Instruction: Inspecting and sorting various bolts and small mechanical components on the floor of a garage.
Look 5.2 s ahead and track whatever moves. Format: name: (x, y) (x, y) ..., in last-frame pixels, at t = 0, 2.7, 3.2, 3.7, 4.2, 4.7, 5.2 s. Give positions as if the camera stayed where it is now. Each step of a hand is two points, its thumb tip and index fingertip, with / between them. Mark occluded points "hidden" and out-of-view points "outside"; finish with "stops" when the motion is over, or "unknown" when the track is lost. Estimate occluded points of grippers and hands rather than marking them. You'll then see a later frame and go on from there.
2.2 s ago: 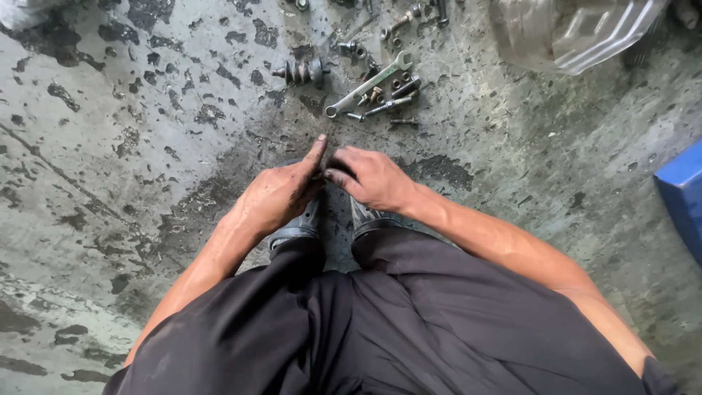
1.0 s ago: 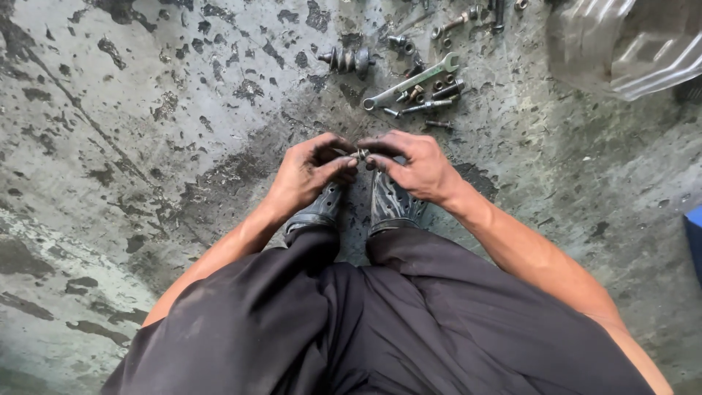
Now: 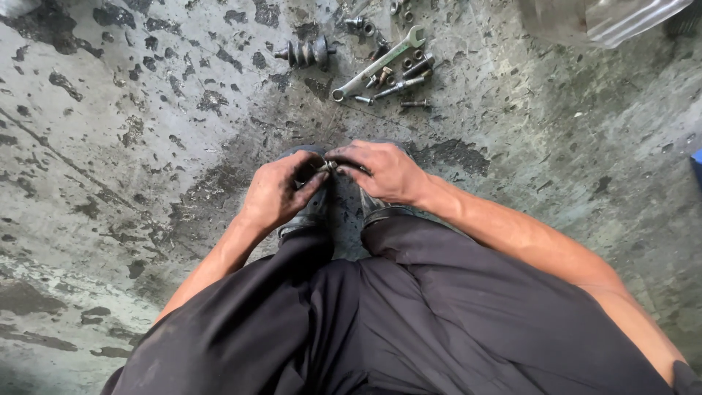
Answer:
short steel bolt with washer: (327, 166) hidden outside outside (366, 19) (359, 108) hidden
right hand: (343, 173)/(329, 156) (399, 111)/(398, 92) (403, 102)/(403, 83) (407, 99)/(408, 83) (378, 104)/(373, 93) outside outside

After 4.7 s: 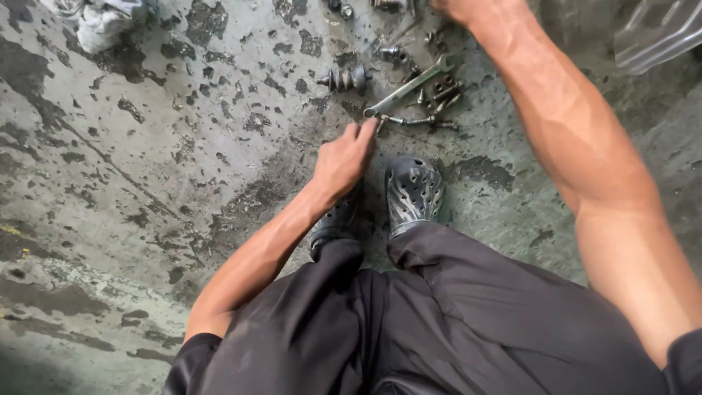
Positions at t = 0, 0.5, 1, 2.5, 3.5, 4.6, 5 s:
short steel bolt with washer: (380, 124) hidden hidden (340, 129) (348, 129) (350, 125) (358, 131)
left hand: (368, 145)/(373, 120) (367, 140)/(362, 130) (324, 107)/(332, 104) (330, 125)/(347, 134) (332, 130)/(345, 130) (337, 128)/(348, 126) (345, 133)/(352, 126)
right hand: (417, 18)/(420, 4) outside outside (353, 134)/(352, 119) (422, 50)/(427, 26) (412, 56)/(413, 33) (377, 124)/(378, 111)

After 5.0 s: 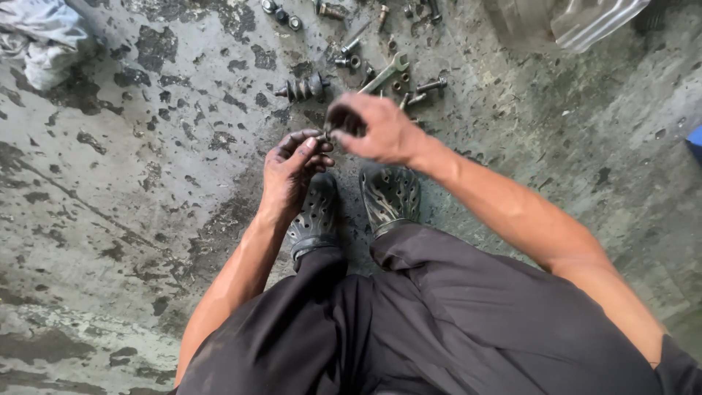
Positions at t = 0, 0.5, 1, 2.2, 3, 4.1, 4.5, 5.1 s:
short steel bolt with washer: (322, 137) (321, 136) (318, 141) (324, 144) (333, 150) (339, 157) (337, 159) (332, 156)
small metal nut: hidden hidden (326, 138) (340, 141) (344, 146) (352, 154) (352, 156) (372, 155)
left hand: (309, 140)/(316, 133) (309, 142)/(312, 132) (308, 146)/(319, 134) (315, 153)/(319, 135) (325, 161)/(321, 138) (326, 164)/(326, 156) (327, 168)/(327, 153) (318, 160)/(331, 157)
right hand: (339, 129)/(338, 116) (341, 143)/(333, 122) (337, 148)/(331, 127) (342, 155)/(342, 135) (348, 158)/(349, 142) (357, 161)/(358, 146) (353, 168)/(355, 147) (354, 165)/(358, 147)

